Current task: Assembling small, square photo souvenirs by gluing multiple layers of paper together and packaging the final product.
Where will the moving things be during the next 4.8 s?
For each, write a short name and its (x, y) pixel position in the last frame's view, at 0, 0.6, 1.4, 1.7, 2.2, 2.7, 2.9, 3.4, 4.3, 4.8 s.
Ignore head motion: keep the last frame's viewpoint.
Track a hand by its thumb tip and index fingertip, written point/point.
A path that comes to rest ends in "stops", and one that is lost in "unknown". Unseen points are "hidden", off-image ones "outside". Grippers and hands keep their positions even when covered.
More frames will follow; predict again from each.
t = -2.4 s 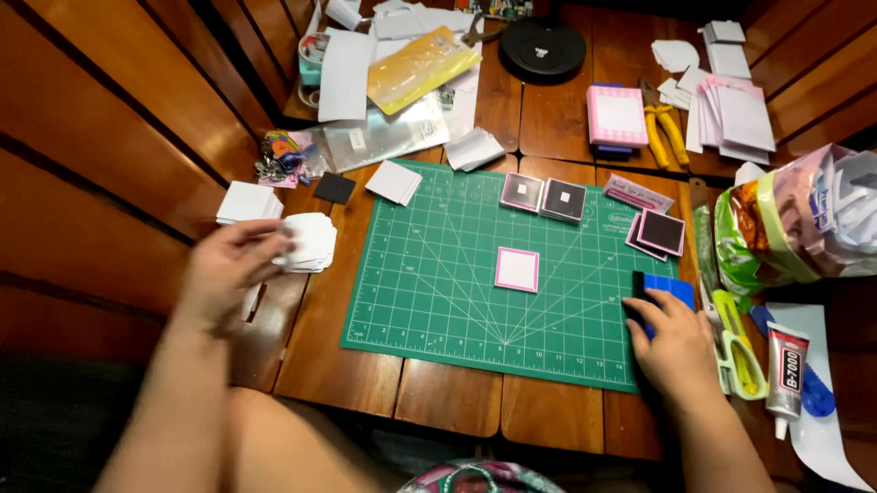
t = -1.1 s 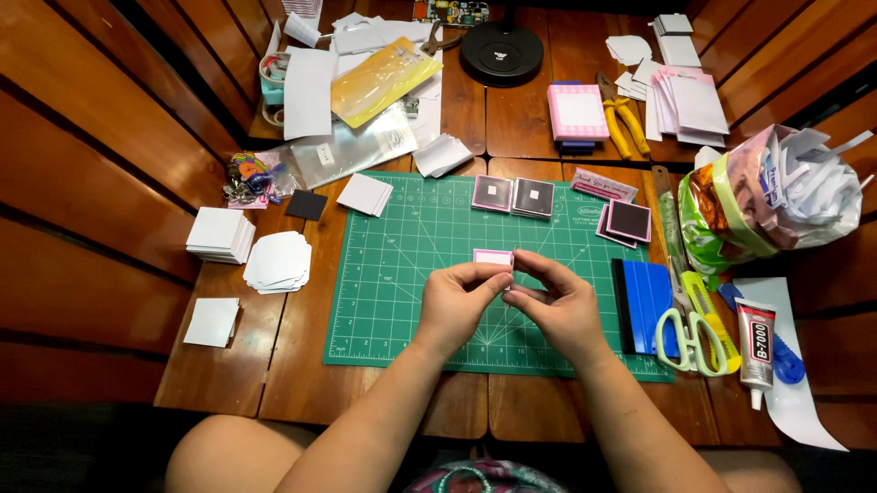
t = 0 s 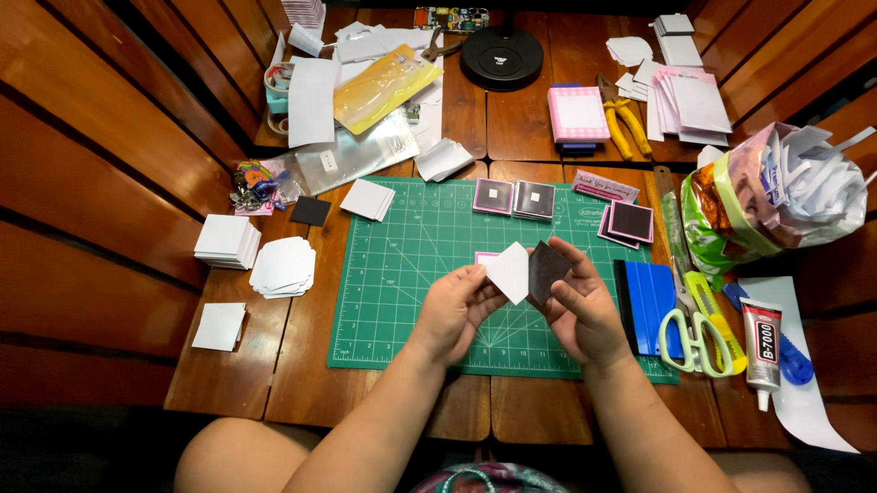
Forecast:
black square magnet sheet: (547, 271) (567, 281) (558, 281) (534, 277) (520, 298) (540, 312) stops
white backing paper square: (508, 273) (437, 130) hidden hidden hidden hidden hidden hidden hidden hidden
B-7000 glue tube: (763, 346) (763, 346) (763, 346) (763, 346) (763, 346) (763, 346) (763, 346) (763, 346) (762, 338) (772, 318)
small white glue cap: (763, 401) (763, 401) (763, 401) (763, 401) (763, 401) (763, 401) (763, 401) (763, 401) (766, 399) (734, 372)
left hand: (484, 267)/(495, 271) (427, 140)/(425, 144) (458, 207)/(451, 187) (544, 324)/(521, 259) (525, 323)/(509, 269) (497, 315)/(497, 245) (497, 298)/(500, 243) (493, 284)/(497, 245) (496, 282)/(502, 255) (522, 277)/(508, 243)
right hand: (551, 287)/(552, 241) (582, 289)/(579, 256) (561, 296)/(558, 253) (542, 297)/(543, 253) (529, 323)/(540, 270) (548, 340)/(559, 293) (550, 338)/(559, 293) (554, 344)/(558, 287) (742, 342)/(779, 325) (762, 319)/(800, 293)

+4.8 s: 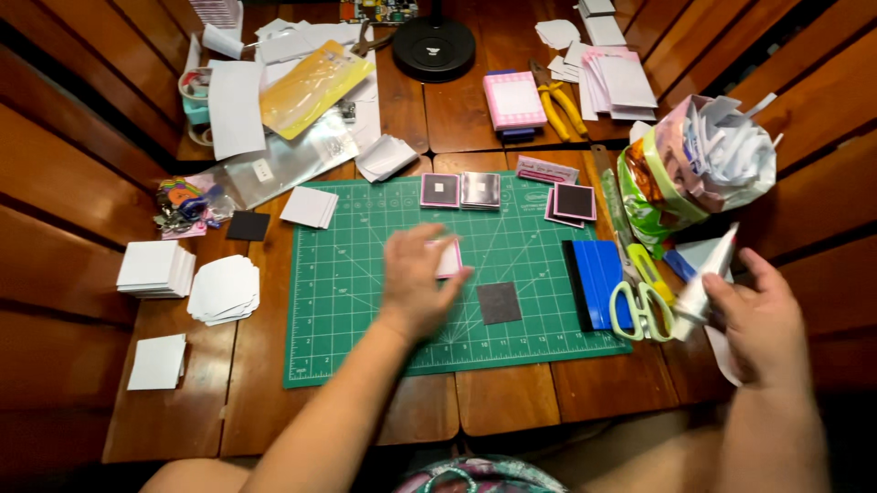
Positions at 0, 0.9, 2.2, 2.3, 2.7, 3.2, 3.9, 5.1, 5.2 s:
B-7000 glue tube: (707, 281) (543, 286) (573, 282) (579, 280) (554, 270) (540, 266) (532, 268) stops
small white glue cap: (680, 337) hidden (463, 257) (423, 251) (394, 269) (395, 279) stops
left hand: (474, 270)/(456, 237) (504, 268)/(489, 286) (464, 257)/(454, 272) (426, 250)/(423, 263) (401, 269)/(393, 269) (487, 326)/(468, 279) (487, 322)/(478, 283) stops
right hand: (699, 282)/(729, 254) (545, 268)/(537, 279) (566, 264)/(558, 268) (572, 263)/(568, 265) (525, 264)/(538, 259) (504, 266)/(518, 260) stops

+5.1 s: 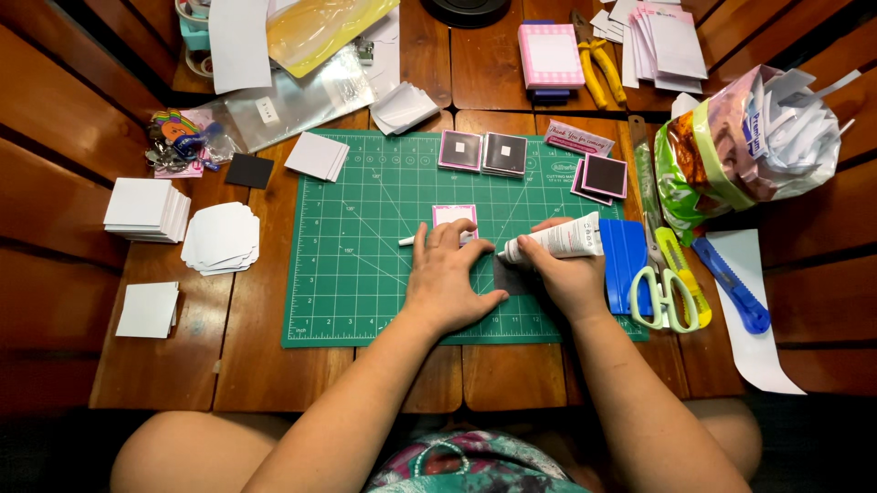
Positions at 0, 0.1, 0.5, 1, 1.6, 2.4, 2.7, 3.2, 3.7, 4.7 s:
B-7000 glue tube: (559, 241) (559, 241) (565, 241) (572, 242) (579, 243) (591, 244) (595, 246) (597, 255) (599, 264) (599, 285)
right hand: (517, 239)/(533, 232) (518, 239)/(534, 233) (523, 239)/(538, 233) (533, 238)/(548, 233) (542, 237)/(556, 233) (553, 238)/(566, 235) (555, 238)/(569, 235) (555, 248)/(569, 245) (557, 258)/(571, 255) (557, 278)/(571, 273)

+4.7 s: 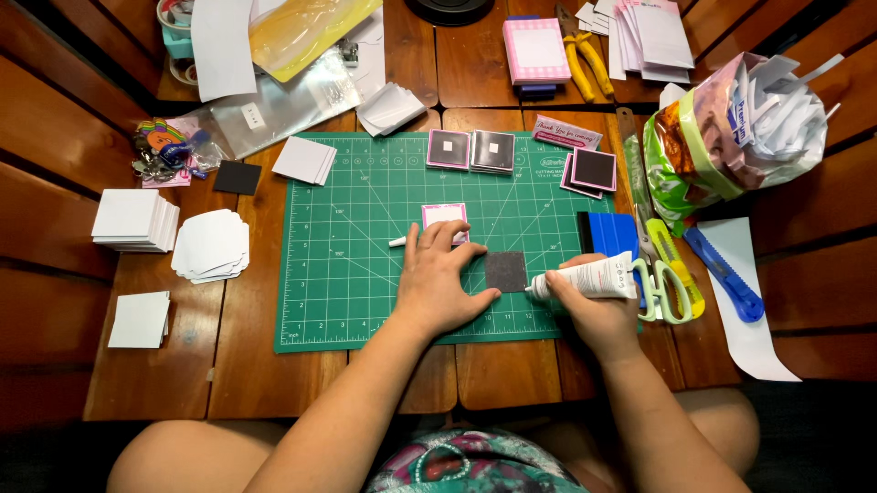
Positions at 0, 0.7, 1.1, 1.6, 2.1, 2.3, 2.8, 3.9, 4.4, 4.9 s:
B-7000 glue tube: (591, 279) (547, 246) (544, 248) (545, 260) (546, 267) (547, 269) (556, 271) (579, 274) stops
right hand: (548, 274)/(562, 269) (509, 242)/(526, 237) (505, 243)/(523, 239) (507, 256)/(525, 249) (508, 264)/(522, 259) (511, 267)/(524, 262) (517, 270)/(533, 266) (539, 271)/(553, 267) (547, 275)/(565, 268) (542, 272)/(559, 265)

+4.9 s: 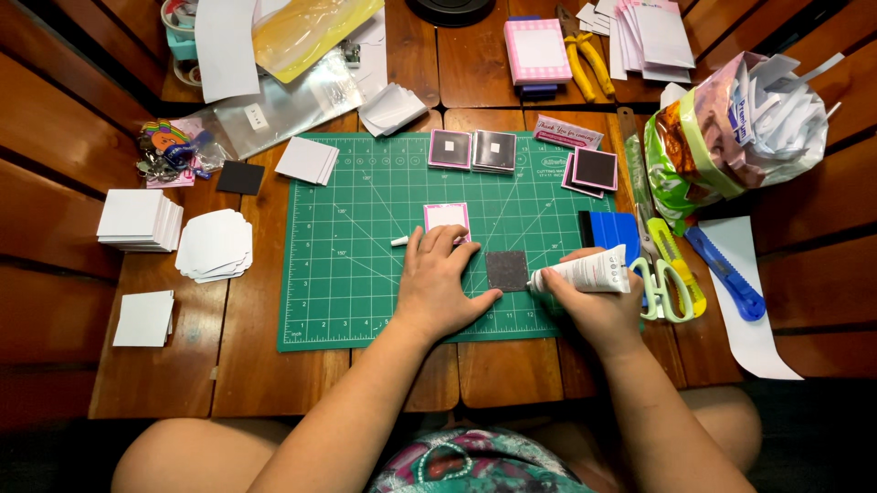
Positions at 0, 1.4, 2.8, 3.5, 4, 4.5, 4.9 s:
B-7000 glue tube: (585, 274) (571, 243) (569, 257) (584, 219) (590, 209) (599, 208) (600, 209)
small white glue cap: (399, 241) hidden (407, 238) (516, 221) (529, 217) stops
left hand: (493, 295)/(477, 249) (435, 257)/(421, 231) (408, 237)/(411, 231) (509, 217)/(514, 223) (521, 208)/(522, 223) (524, 210)/(523, 229) (524, 213)/(524, 231)
right hand: (544, 271)/(561, 264) (531, 248)/(543, 238) (536, 261)/(549, 250) (594, 211)/(568, 203) (598, 197)/(564, 201) stops

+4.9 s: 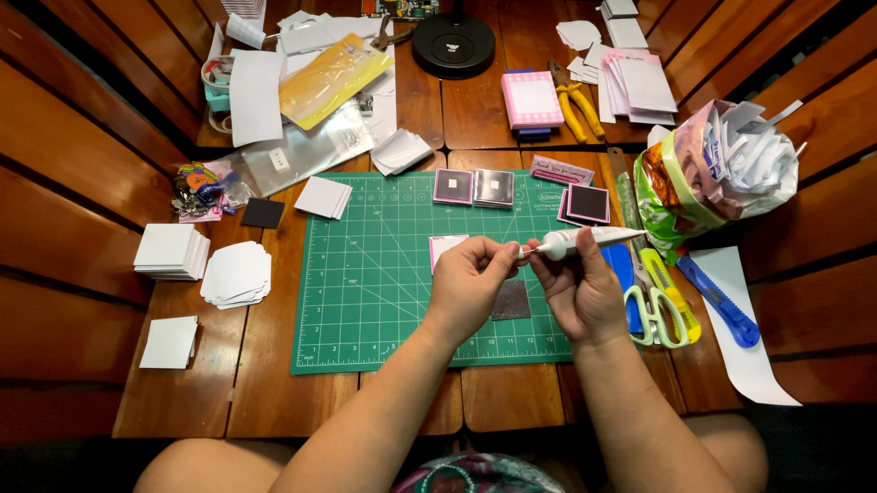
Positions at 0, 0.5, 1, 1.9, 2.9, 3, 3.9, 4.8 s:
black square magnet sheet: (510, 300) (510, 300) (510, 300) (510, 300) (509, 299) (510, 300) (490, 256) (548, 304)
B-7000 glue tube: (589, 240) (595, 243) (580, 250) (573, 257) (707, 286) (721, 301) hidden (695, 301)
small white glue cap: (523, 251) (514, 253) (519, 258) (511, 265) (687, 349) (710, 359) hidden (726, 356)
left hand: (518, 243)/(519, 259) (511, 246)/(513, 259) (523, 264)/(502, 254) (501, 244)/(505, 288) (511, 331)/(498, 273) (513, 330)/(498, 283) (484, 270)/(507, 261) (465, 297)/(502, 285)
right hand: (587, 231)/(559, 236) (577, 237)/(565, 236) (558, 245)/(550, 244) (553, 255)/(545, 244) (676, 306)/(691, 298) (697, 311)/(727, 313) (658, 268)/(679, 253) (544, 336)/(562, 284)

